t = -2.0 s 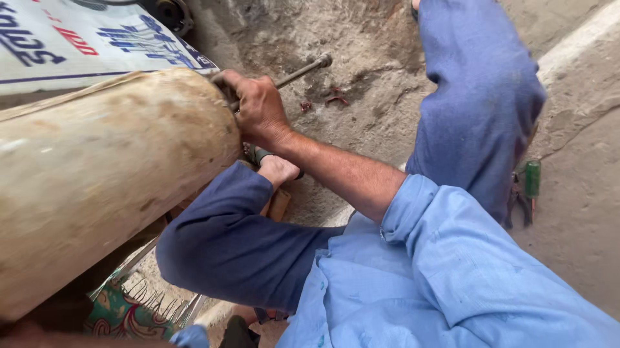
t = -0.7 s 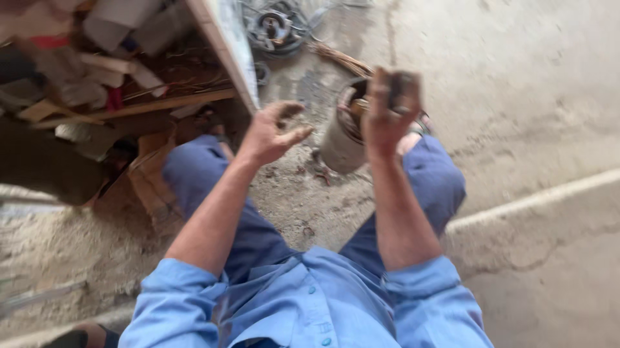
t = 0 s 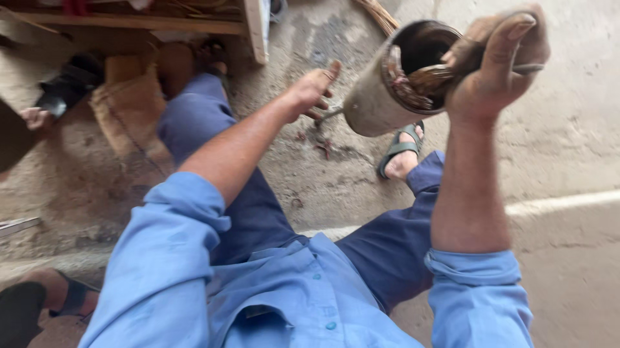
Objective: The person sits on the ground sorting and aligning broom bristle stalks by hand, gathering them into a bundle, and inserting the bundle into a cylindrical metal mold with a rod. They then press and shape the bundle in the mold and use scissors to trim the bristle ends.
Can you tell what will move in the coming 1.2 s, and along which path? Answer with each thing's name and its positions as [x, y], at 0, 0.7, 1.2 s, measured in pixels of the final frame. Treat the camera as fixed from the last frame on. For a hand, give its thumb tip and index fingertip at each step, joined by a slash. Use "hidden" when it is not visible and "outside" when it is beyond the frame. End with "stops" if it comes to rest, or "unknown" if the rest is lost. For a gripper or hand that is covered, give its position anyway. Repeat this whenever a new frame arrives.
cream cylindrical metal casing: [397, 82] [394, 96] [366, 73]
looped bundle of copper-coloured strands: [436, 77] [437, 98] [413, 59]
left hand: [340, 62]/[334, 77] [349, 71]/[355, 109] [345, 51]/[326, 57]
right hand: [527, 35]/[490, 47] [521, 66]/[476, 74] [506, 17]/[473, 35]

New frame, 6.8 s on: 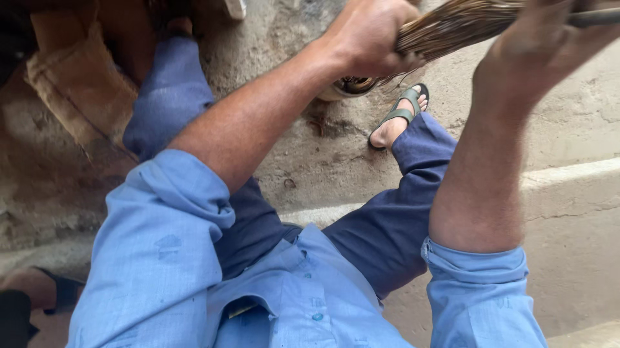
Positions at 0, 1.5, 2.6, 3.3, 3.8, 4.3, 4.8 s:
looped bundle of copper-coloured strands: [450, 27] [388, 17] [262, 102] [264, 105] [351, 151] [375, 134] [367, 117]
left hand: [418, 57]/[421, 36] [377, 98]/[353, 86] [301, 110]/[265, 56] [245, 150]/[254, 60] [313, 197]/[311, 152] [335, 183]/[323, 164] [334, 147]/[329, 131]

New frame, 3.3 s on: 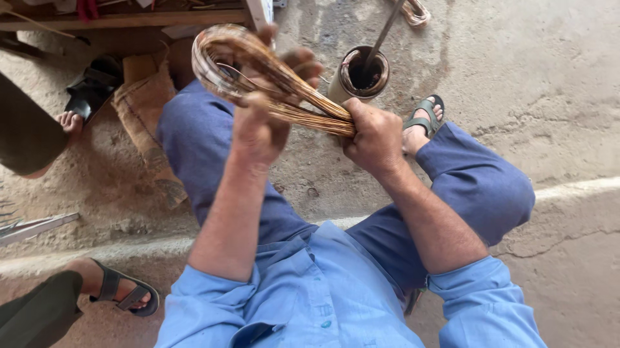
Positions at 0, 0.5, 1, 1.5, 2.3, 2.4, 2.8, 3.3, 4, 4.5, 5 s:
looped bundle of copper-coloured strands: [276, 87] [356, 134] [382, 126] [375, 112] [348, 123] [349, 125] [344, 131] [340, 139] [340, 146] [344, 155] [341, 152]
left hand: [254, 103]/[267, 47] [324, 179]/[323, 144] [349, 178]/[338, 162] [347, 144]/[341, 130] [307, 133]/[314, 125] [307, 136]/[313, 128] [304, 141]/[312, 132] [303, 149]/[311, 138] [309, 151]/[318, 143] [311, 158]/[321, 151] [307, 154]/[320, 147]
right hand: [332, 127]/[344, 114] [379, 106]/[380, 103] [391, 107]/[398, 108] [389, 87]/[395, 97] [383, 143]/[386, 95] [381, 139]/[389, 99] [393, 132]/[392, 116] [390, 124]/[392, 118] [366, 160]/[360, 137] [371, 163]/[368, 150] [371, 148]/[372, 142]

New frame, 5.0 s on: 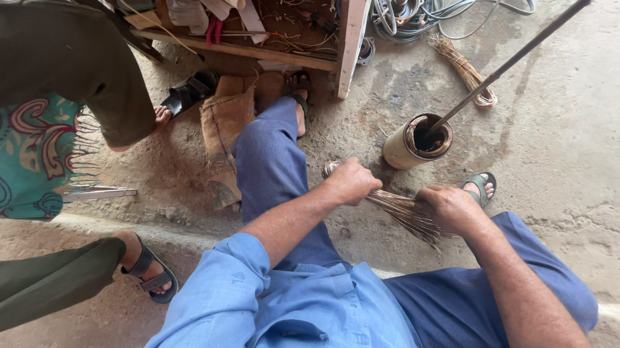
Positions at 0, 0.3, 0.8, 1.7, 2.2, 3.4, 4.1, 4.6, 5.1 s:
looped bundle of copper-coloured strands: [389, 203] [398, 214] [427, 253] [387, 174] [388, 198] [416, 154] [405, 164] [407, 173] [414, 173]
left hand: [356, 196]/[370, 193] [354, 209]/[367, 197] [353, 247]/[379, 235] [362, 170]/[368, 167] [373, 209]/[385, 190] [393, 195]/[387, 179] [387, 205]/[381, 197] [383, 215]/[377, 205] [382, 211]/[373, 196]
right hand: [419, 208]/[422, 202] [422, 208]/[419, 203] [448, 246]/[434, 235] [403, 191]/[408, 193] [415, 179]/[406, 177] [412, 163]/[409, 152] [417, 167]/[398, 162] [425, 169]/[416, 168] [399, 171]/[410, 165]

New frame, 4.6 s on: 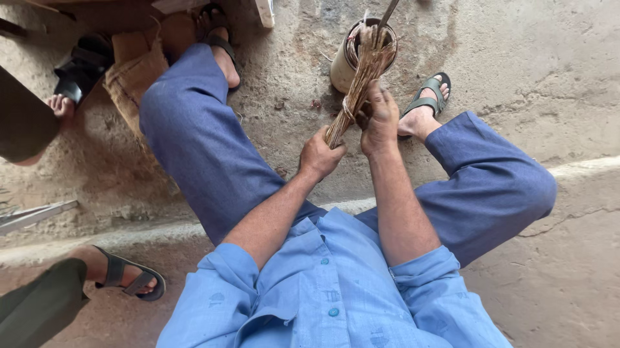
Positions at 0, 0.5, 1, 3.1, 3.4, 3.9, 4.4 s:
looped bundle of copper-coloured strands: [356, 92] [364, 89] [345, 83] [422, 5] stops
left hand: [344, 146]/[336, 137] [342, 142]/[329, 129] [336, 134]/[324, 123] [364, 165]/[354, 145] [359, 165]/[349, 144] [354, 170]/[345, 149] [360, 174]/[351, 154]
right hand: [374, 82]/[366, 84] [347, 92]/[359, 82] [320, 119]/[335, 100] unknown

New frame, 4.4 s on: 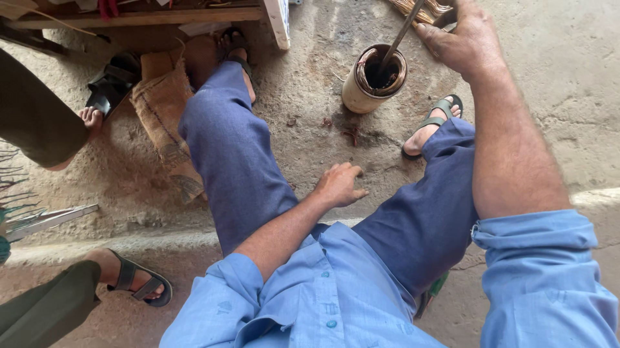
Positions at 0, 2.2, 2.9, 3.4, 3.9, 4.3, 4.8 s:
long metal rod: [402, 34] hidden hidden [574, 213] [498, 263] [458, 290] [451, 287]
left hand: [367, 194]/[359, 174] [349, 180]/[342, 162] [358, 189]/[353, 171] [355, 200]/[351, 182] [351, 202]/[346, 183] [351, 201]/[346, 182] [360, 163]/[356, 159]

